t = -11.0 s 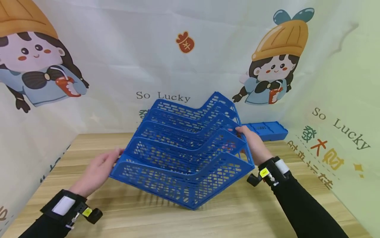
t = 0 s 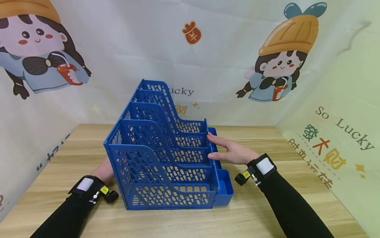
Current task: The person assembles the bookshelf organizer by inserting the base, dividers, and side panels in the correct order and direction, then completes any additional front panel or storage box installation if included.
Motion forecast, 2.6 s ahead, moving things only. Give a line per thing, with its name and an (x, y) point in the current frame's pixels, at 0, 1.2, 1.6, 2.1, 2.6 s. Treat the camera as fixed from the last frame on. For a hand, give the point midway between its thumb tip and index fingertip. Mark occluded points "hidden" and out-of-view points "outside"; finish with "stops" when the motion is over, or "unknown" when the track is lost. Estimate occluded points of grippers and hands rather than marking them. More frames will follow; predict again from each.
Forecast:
blue slotted file organizer: (160, 152) (160, 153) (180, 147) (191, 139) (194, 128)
blue compartment storage tray: (220, 169) (219, 170) (216, 186) (209, 189) (198, 170)
left hand: (133, 151) (129, 172) (135, 152) (154, 170) (153, 155)
right hand: (202, 143) (205, 152) (211, 168) (238, 159) (233, 158)

